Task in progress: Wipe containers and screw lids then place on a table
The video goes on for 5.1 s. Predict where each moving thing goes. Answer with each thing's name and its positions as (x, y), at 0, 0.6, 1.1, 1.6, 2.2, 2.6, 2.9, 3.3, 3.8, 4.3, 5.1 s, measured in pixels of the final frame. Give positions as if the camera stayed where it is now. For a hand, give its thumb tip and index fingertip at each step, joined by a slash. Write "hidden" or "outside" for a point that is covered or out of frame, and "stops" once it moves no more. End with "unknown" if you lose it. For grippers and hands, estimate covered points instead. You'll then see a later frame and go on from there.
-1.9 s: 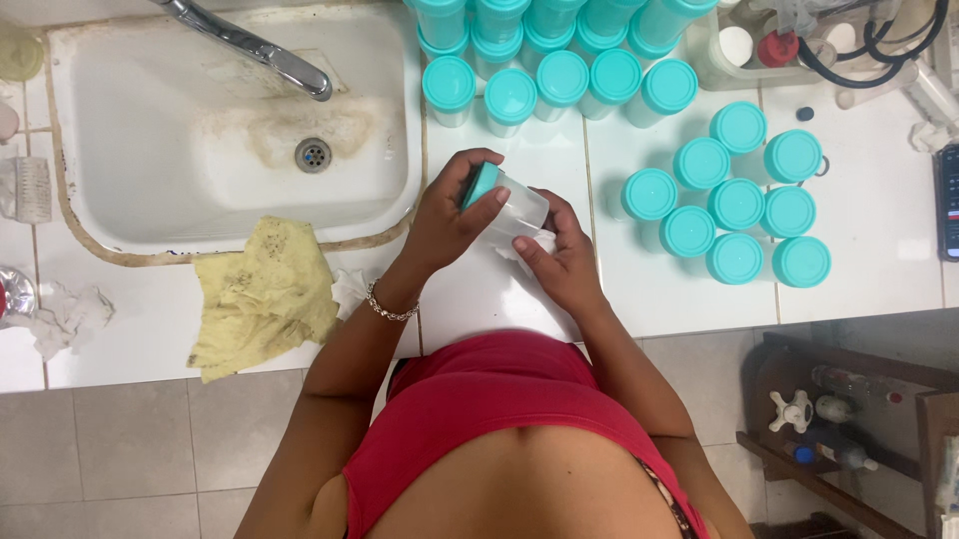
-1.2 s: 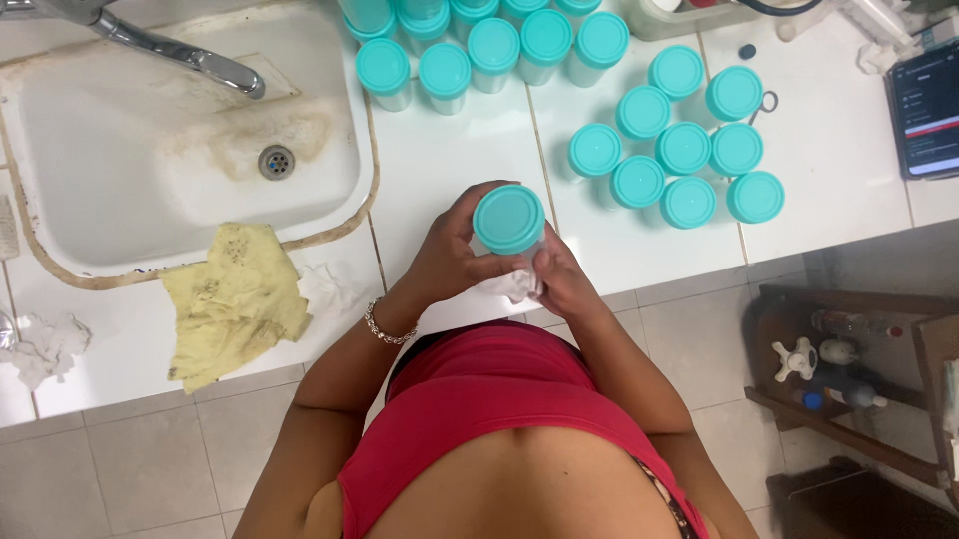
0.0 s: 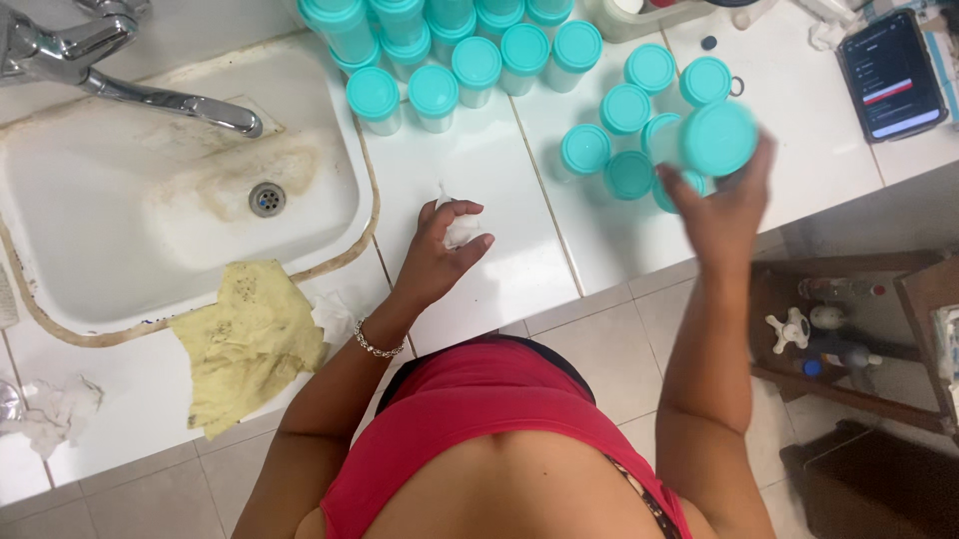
clear container with teal lid: (710, 144) (741, 54) (723, 58) stops
crumpled white tissue: (458, 225) (433, 192) (409, 196) (405, 214) (410, 218) (410, 218) (410, 218) (410, 218) (410, 218) (410, 218) (406, 200)
clear plastic container: (379, 120) (379, 120) (379, 120) (379, 120) (373, 126) (396, 192) (395, 203) (399, 210) (395, 224) (302, 188) (331, 175)
teal screw lid: (372, 91) (372, 91) (372, 91) (372, 91) (390, 97) (398, 159) (404, 167) (407, 175) (426, 129) (437, 163) (445, 157)
left hand: (489, 240)/(477, 213) (450, 207)/(451, 201) (434, 210)/(432, 180) (461, 224)/(456, 201) (451, 210)/(412, 201) (435, 210)/(384, 165) (420, 224)/(378, 189) (419, 228)/(395, 201) (371, 246)/(389, 193) (319, 195)/(277, 156) (328, 183)/(290, 152)
right hand: (661, 170)/(736, 123) (704, 90)/(762, 60) (521, 71)/(549, 7) (346, 93)/(359, 67) (379, 125)/(400, 78) (388, 184)/(388, 140) (395, 191)/(402, 154) (406, 205)/(402, 163) (440, 178)/(409, 104) (456, 174)/(431, 142) (487, 226)/(471, 207)

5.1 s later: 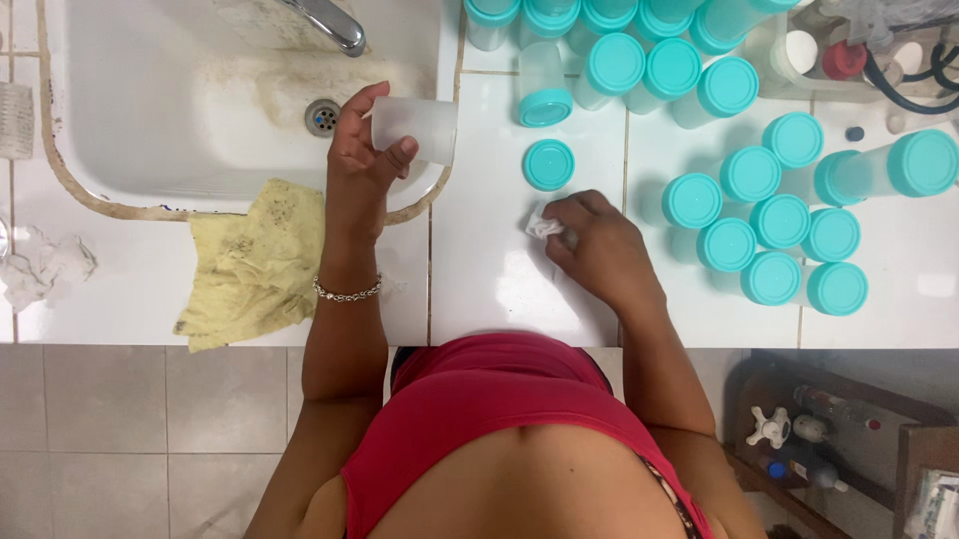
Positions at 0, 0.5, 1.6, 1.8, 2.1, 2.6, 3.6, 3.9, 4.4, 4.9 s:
crumpled white tissue: (542, 223) (502, 192) (500, 193) (505, 186) (516, 181) (538, 166) (558, 197) (574, 206) (577, 190) (578, 195)
clear plastic container: (415, 129) (461, 160) (496, 203) (490, 196) (495, 191) (488, 190) (514, 217) (500, 183) (509, 192) (513, 190)
left hand: (415, 140)/(385, 89) (454, 154)/(443, 123) (478, 159)/(493, 173) (481, 167)/(482, 166) (494, 186)/(479, 157) (479, 160)/(481, 166) (506, 203)/(507, 192) (499, 199)/(479, 159) (503, 216)/(501, 178) (516, 222)/(506, 214)
right hand: (558, 244)/(548, 217) (506, 186)/(514, 167) (510, 223)/(512, 227) (490, 231)/(480, 227) (526, 212)/(513, 191) (525, 215)/(501, 195) (559, 202)/(544, 187) (565, 206)/(556, 204) (550, 212)/(548, 162) (572, 174)/(547, 160)

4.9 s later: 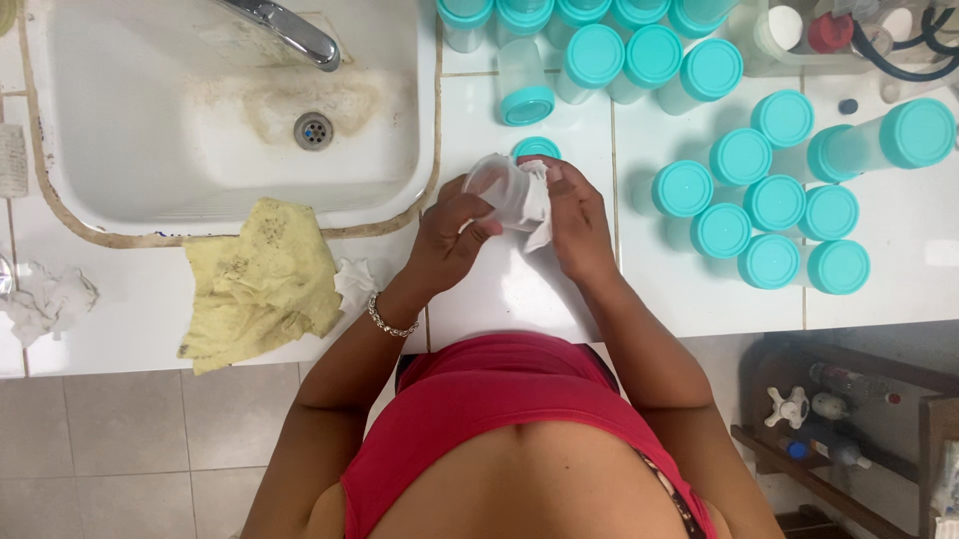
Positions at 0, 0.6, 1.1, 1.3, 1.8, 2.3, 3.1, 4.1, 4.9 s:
crumpled white tissue: (535, 205) (564, 172) (554, 211) (537, 203) (526, 146) (473, 209) (645, 231) (587, 267) (582, 275)
clear plastic container: (499, 190) (527, 240) (534, 251) (534, 251) (534, 251) (534, 251) (534, 251) (556, 247) (530, 259)
teal screw lid: (535, 150) (535, 150) (527, 168) (499, 172) (433, 171) (471, 188) (540, 249) (519, 222) (491, 260)
left hand: (501, 224)/(491, 216) (527, 268)/(525, 246) (520, 229)/(482, 142) (501, 212)/(469, 145) (437, 214)/(438, 127) (461, 215)/(473, 152) (533, 278)/(547, 215) (499, 252)/(511, 185) (504, 221)/(537, 220)
right hand: (556, 171)/(529, 158) (536, 189)/(567, 152) (558, 166)/(535, 160) (534, 168)/(514, 163) (544, 165)/(521, 113) (487, 212)/(471, 215) (645, 239)/(628, 213) (542, 269)/(572, 215) (541, 285)/(574, 216)

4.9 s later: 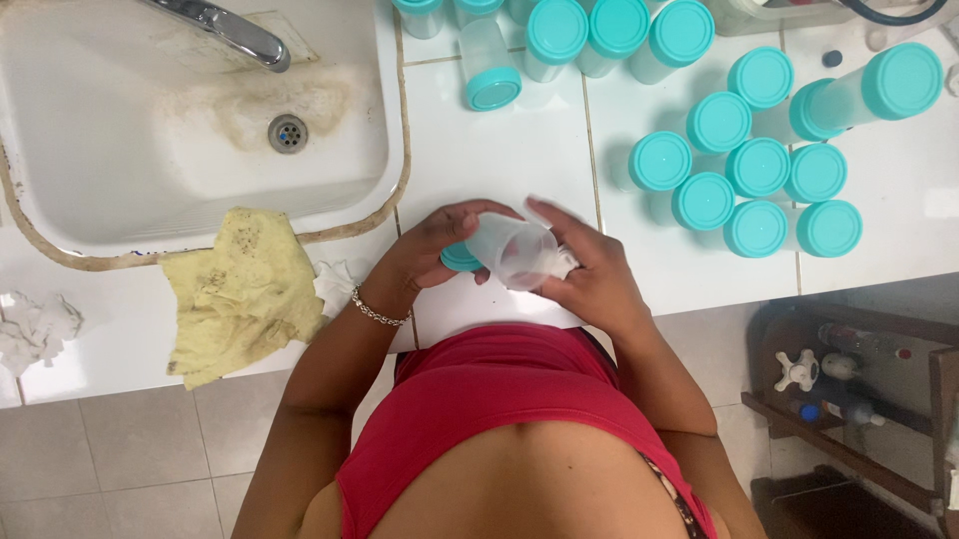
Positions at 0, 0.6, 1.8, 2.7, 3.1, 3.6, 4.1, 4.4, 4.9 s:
crumpled white tissue: (560, 262) (536, 218) (500, 215) (548, 238) (535, 246) (530, 260) (562, 268) (585, 283) (885, 203)
clear plastic container: (511, 249) (508, 206) (522, 231) (512, 218) (503, 215) (508, 250) (535, 251) (556, 273) (854, 166)
teal screw lid: (460, 256) (450, 215) (462, 223) (468, 243) (460, 212) (478, 241) (508, 246) (562, 260) (902, 153)
left hand: (477, 213)/(514, 209) (480, 214)/(486, 173) (498, 236)/(500, 191) (472, 195)/(501, 190) (494, 222)/(483, 181) (488, 199)/(504, 216) (534, 258)/(523, 212) (572, 305)/(554, 202) (492, 186)/(481, 150)
right hand: (521, 276)/(547, 203) (556, 263)/(544, 225) (502, 273)/(507, 240) (491, 245)/(519, 190) (511, 233)/(514, 196) (510, 266)/(493, 257) (523, 278)/(539, 231) (554, 282)/(574, 233) (817, 179)/(896, 166)

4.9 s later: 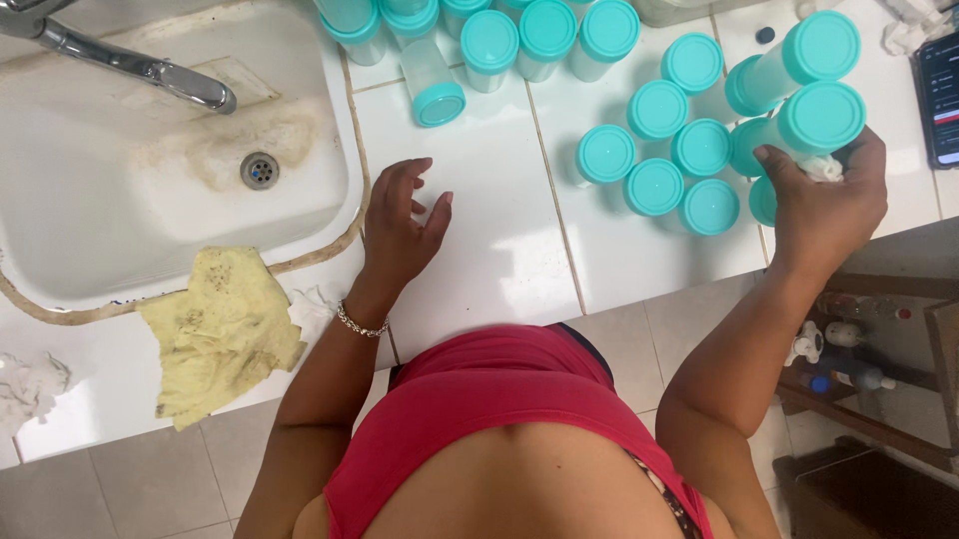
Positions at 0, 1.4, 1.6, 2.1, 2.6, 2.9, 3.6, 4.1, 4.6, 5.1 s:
crumpled white tissue: (820, 168) (491, 223) (488, 213) (458, 217) (504, 250) (520, 235) (502, 252) (495, 242) (391, 152) (376, 178)
clear plastic container: (426, 64) (447, 207) (456, 209) (413, 218) (395, 211) (246, 180) (252, 184) (211, 169) (313, 169) (347, 185)
teal screw lid: (439, 105) (449, 198) (454, 200) (417, 212) (430, 240) (460, 219) (457, 245) (423, 259) stops
left hand: (444, 198)/(428, 165) (451, 201)/(434, 169) (452, 253)/(435, 172) (429, 219)/(410, 188) (406, 263)/(379, 197) (257, 198)/(223, 151) (282, 183)/(242, 141) (206, 161)/(184, 146) (289, 168)/(287, 158) (347, 201)/(315, 166)
right hand: (754, 153)/(823, 131) (455, 233)/(482, 161) (444, 227)/(467, 166) (414, 239)/(442, 182) (468, 250)/(451, 187) (485, 240)/(490, 173) (492, 270)/(482, 204) (500, 262)/(492, 225) (400, 163)/(420, 141) (365, 188)/(395, 160)

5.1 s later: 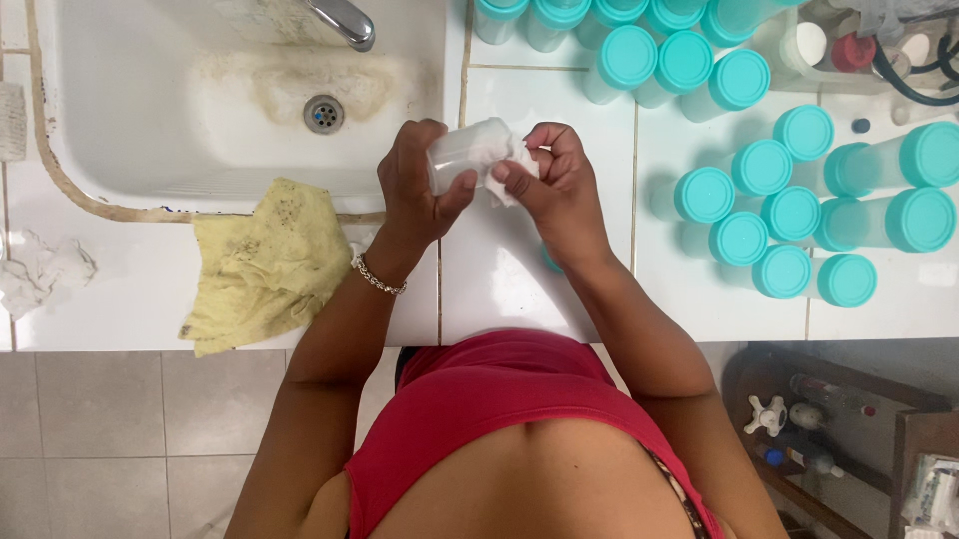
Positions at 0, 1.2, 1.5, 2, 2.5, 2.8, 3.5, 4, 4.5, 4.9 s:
crumpled white tissue: (503, 159) (498, 193) (510, 215) (526, 193) (507, 201) (517, 192) (511, 203) (577, 203) (529, 218) (540, 270)
clear plastic container: (469, 157) (507, 199) (519, 215) (528, 204) (520, 208) (526, 198) (525, 209) (499, 184) (501, 209) (533, 236)
left hand: (469, 173)/(441, 129) (494, 161)/(500, 166) (515, 245)/(509, 178) (515, 205)/(525, 166) (500, 159)/(520, 169) (520, 199)/(530, 165) (529, 218)/(531, 177) (497, 153)/(499, 153) (512, 177)/(513, 189) (537, 250)/(527, 202)
right hand: (491, 166)/(527, 146) (494, 247)/(514, 250) (524, 247)/(517, 257) (523, 240)/(522, 248) (528, 230)/(534, 238) (525, 232)/(520, 220) (524, 249)/(516, 234) (558, 218)/(588, 210) (525, 211)/(523, 210) (531, 245)/(521, 240)

